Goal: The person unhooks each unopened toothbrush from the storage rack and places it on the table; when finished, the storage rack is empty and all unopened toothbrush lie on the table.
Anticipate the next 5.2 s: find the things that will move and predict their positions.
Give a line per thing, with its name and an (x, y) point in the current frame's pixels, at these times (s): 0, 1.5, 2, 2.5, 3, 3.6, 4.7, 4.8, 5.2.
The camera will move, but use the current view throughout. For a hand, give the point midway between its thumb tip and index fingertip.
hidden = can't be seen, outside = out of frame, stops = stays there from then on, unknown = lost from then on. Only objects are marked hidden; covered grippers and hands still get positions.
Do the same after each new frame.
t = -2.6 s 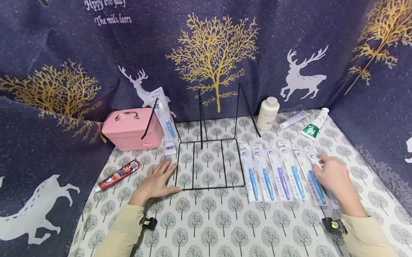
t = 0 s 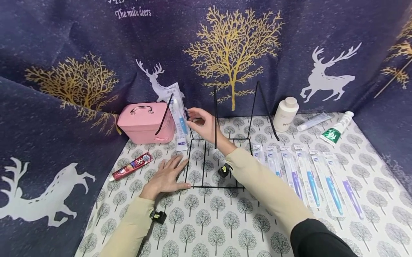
packaged blue toothbrush: (180, 114) (174, 134) (169, 150) (165, 161) (169, 170) (214, 169) (283, 183) (292, 182) (326, 171)
right hand: (188, 116) (177, 134) (173, 149) (169, 160) (174, 171) (221, 167) (290, 186) (299, 185) (333, 175)

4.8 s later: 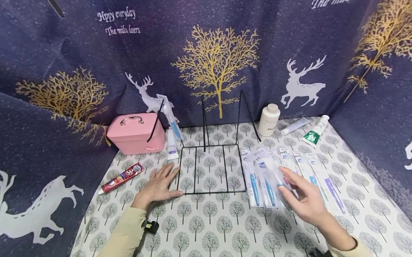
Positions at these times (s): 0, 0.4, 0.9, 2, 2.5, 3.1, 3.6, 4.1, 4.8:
packaged blue toothbrush: (273, 177) (303, 166) (333, 170) (340, 182) stops
right hand: (281, 180) (311, 170) (337, 163) (342, 174) (346, 179) (316, 164) (268, 154) (229, 146) (189, 123)

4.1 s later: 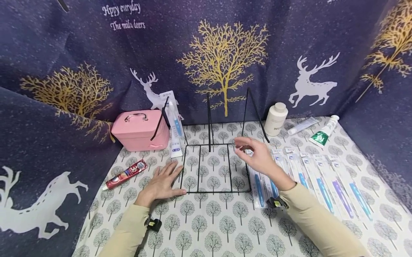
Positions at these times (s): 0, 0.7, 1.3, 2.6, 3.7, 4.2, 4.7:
packaged blue toothbrush: (174, 116) (174, 116) (174, 116) (173, 120) (170, 136) (168, 146) (165, 157)
right hand: (235, 146) (193, 122) (178, 114) (175, 121) (173, 131) (170, 142) (169, 152)

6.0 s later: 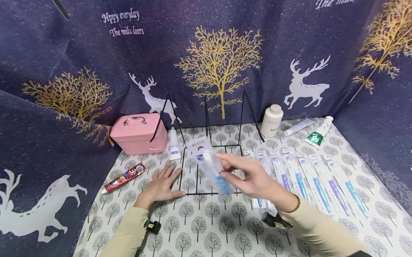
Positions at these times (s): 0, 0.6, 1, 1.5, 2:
packaged blue toothbrush: (211, 166) (291, 157) (328, 155) (357, 170) (365, 184)
right hand: (220, 165) (299, 158) (340, 155) (364, 159) (366, 170)

